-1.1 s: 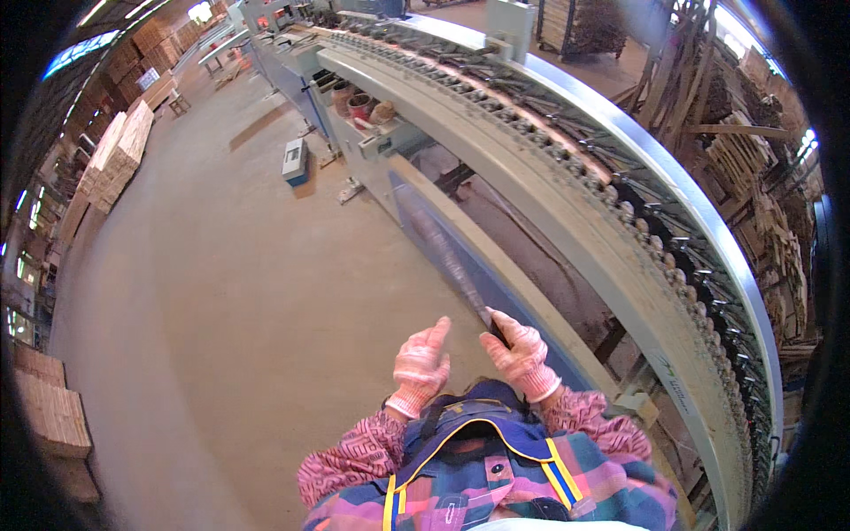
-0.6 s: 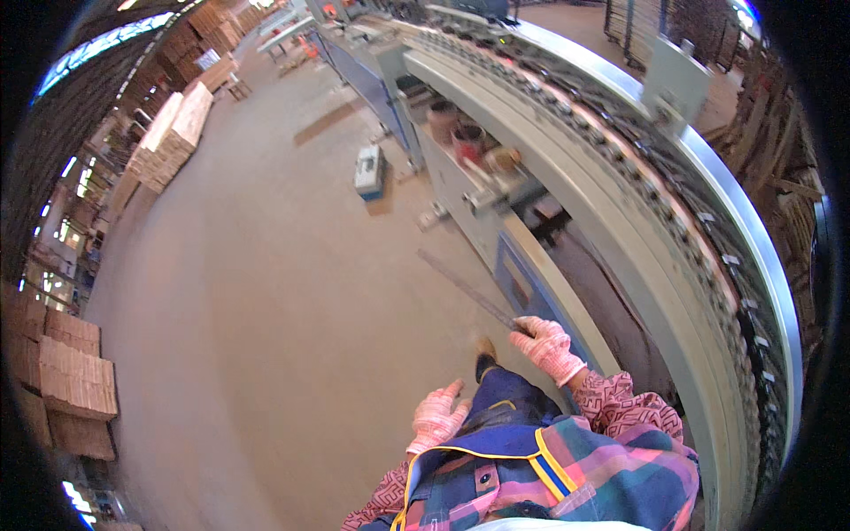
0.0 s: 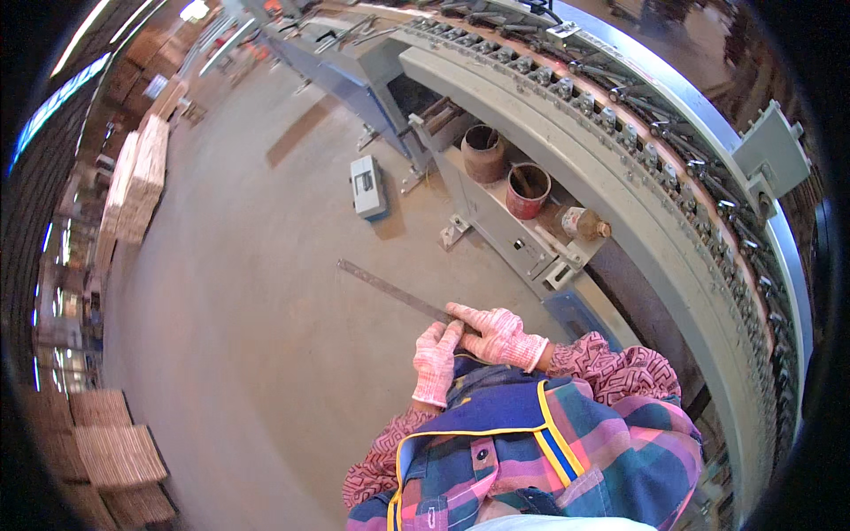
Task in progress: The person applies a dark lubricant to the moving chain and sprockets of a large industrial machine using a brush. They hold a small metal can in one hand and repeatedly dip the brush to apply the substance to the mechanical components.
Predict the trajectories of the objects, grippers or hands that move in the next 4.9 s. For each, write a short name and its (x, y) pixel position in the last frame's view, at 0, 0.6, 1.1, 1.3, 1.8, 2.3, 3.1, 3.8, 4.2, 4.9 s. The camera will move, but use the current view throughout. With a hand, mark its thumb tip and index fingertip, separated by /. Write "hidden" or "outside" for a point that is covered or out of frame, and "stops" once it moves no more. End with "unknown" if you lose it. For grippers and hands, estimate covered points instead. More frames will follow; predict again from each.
long steel ruler: (405, 297) (355, 137) (288, 62) (302, 41) hidden hidden hidden hidden hidden hidden
pale metal lubricant can: (482, 154) (482, 154) (482, 154) (482, 154) (482, 154) (482, 154) (490, 160) (468, 214) (546, 373) (643, 498)
dark-handled brush: (491, 137) hidden hidden hidden hidden hidden (485, 161) (530, 277) (561, 401) (645, 522)
left hand: (457, 325)/(459, 328) (369, 161)/(376, 161) (296, 78)/(298, 73) (309, 53)/(313, 51) (329, 38)/(330, 41) (402, 152)/(431, 124) (494, 180)/(482, 142) (453, 246)/(488, 198) (517, 390)/(572, 358) (619, 503)/(661, 494)
right hand: (457, 340)/(450, 307) (414, 202)/(416, 172) (419, 142)/(430, 128) (402, 124)/(420, 116) (380, 126)/(398, 127) (406, 172)/(423, 172) (459, 233)/(481, 233) (477, 208)/(505, 207) (548, 389)/(567, 385) (618, 509)/(625, 505)

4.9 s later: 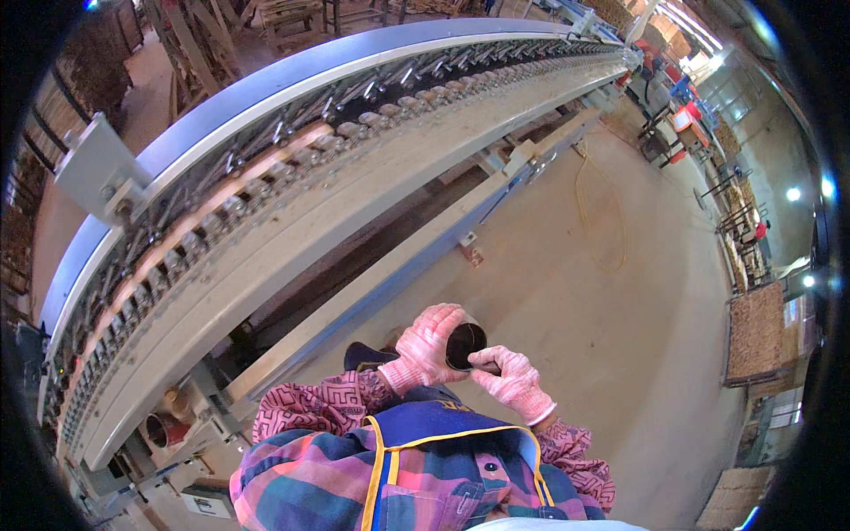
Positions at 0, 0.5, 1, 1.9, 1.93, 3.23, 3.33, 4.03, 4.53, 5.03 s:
pale metal lubricant can: (462, 344) (494, 194) (491, 133) (460, 121) (461, 120) (528, 122) (530, 123) (525, 127) (539, 122) (566, 109)
dark-handled brush: (483, 365) (516, 193) (513, 118) (416, 76) (408, 82) (443, 75) (441, 80) (480, 63) (466, 73) (528, 72)
left hand: (466, 370)/(465, 313) (499, 221)/(482, 173) (500, 157)/(463, 123) (484, 148)/(432, 120) (485, 148)/(433, 118) (542, 148)/(497, 128) (542, 150)/(498, 129) (538, 156)/(498, 127) (553, 152)/(511, 126) (569, 132)/(539, 117)
right hand: (471, 376)/(474, 357) (514, 191)/(505, 184) (525, 110)/(514, 110) (428, 77)/(418, 73) (426, 82)/(416, 78) (453, 86)/(443, 78) (450, 88)/(440, 80) (494, 72)/(488, 63) (475, 78)/(468, 72) (540, 77)/(533, 69)

